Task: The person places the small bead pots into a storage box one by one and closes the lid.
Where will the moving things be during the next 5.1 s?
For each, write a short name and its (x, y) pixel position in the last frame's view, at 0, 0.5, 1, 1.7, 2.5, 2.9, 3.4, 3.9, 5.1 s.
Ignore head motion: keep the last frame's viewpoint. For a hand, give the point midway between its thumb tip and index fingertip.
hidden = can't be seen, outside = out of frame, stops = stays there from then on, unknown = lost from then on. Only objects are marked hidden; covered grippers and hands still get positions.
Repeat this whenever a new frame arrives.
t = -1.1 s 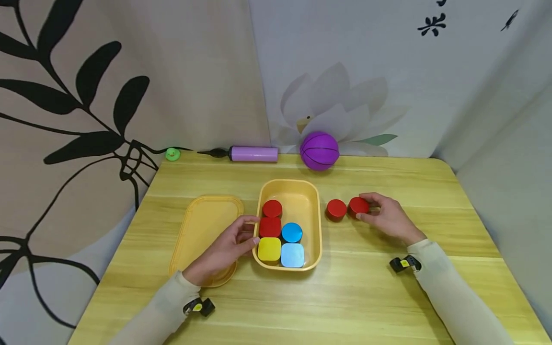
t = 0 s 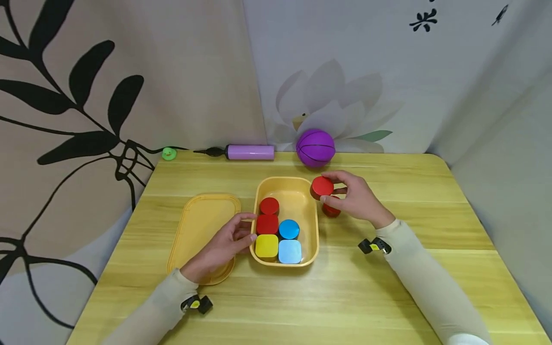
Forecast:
round red bead pot: (322, 188) (294, 192) (287, 203) (287, 211) stops
round red bead pot: (331, 209) (331, 209) (331, 209) (331, 209) (331, 209) (331, 209) (331, 209) (334, 204) (312, 187)
right hand: (316, 187) (289, 192) (281, 203) (281, 211) (290, 197) (310, 190) (322, 196) (325, 203) (303, 185)

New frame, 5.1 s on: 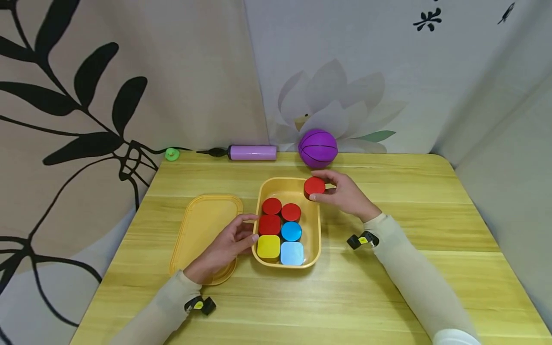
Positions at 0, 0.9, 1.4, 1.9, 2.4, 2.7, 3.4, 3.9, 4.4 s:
round red bead pot: (314, 188) (289, 193) (286, 196) stops
left hand: (254, 226) (253, 227) (254, 227) (254, 227) (243, 224) (216, 220) (167, 225) (160, 241) (164, 248)
right hand: (305, 186) (280, 191) (281, 195) (281, 194) (282, 196) (286, 199) (278, 214) (240, 235) (219, 259)

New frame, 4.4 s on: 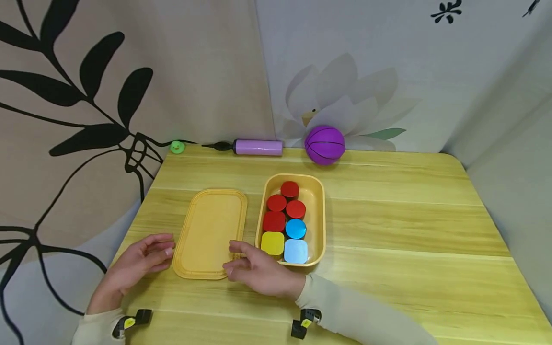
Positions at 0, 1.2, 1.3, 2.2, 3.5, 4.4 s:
yellow storage box lid: (210, 234) (206, 234) (204, 233) (204, 215) (283, 176) (292, 198)
left hand: (168, 242) (170, 245) (171, 244) (163, 228) (230, 188) (247, 187)
right hand: (223, 255) (231, 248) (230, 248) (235, 225) (315, 180) (328, 189)

